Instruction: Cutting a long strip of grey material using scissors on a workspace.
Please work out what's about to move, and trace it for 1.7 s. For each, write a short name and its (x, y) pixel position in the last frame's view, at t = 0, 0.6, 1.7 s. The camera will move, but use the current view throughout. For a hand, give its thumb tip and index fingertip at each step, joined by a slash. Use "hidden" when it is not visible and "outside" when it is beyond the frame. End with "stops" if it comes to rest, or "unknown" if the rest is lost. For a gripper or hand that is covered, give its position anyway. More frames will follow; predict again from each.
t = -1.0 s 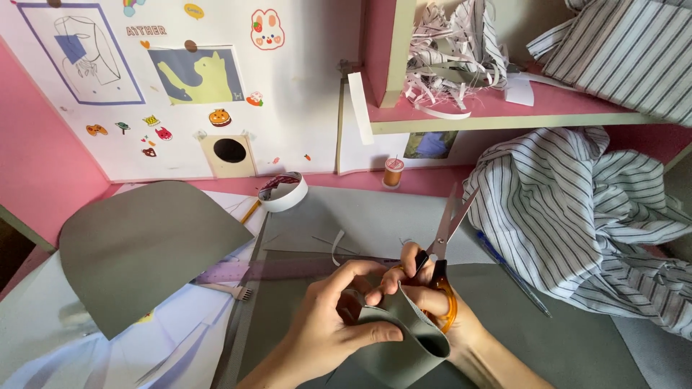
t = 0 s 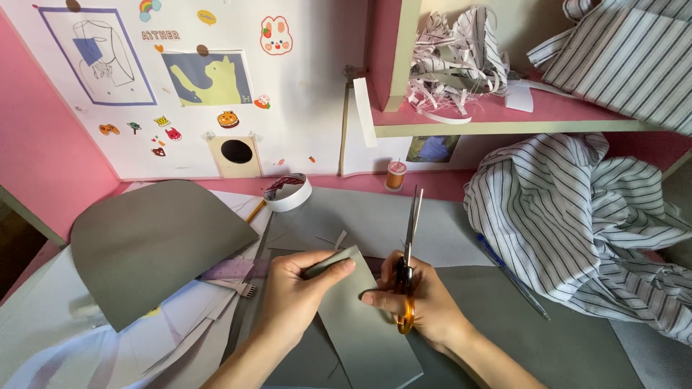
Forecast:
grey fabric strip: (364, 321) (366, 326) (331, 264)
scissors with orange and black handles: (407, 265) (402, 272) (425, 250)
left hand: (352, 264)/(353, 259) (355, 267)/(352, 261) (285, 220)/(283, 207)
right hand: (363, 300)/(389, 286) (360, 306)/(387, 293) (378, 283)/(397, 265)

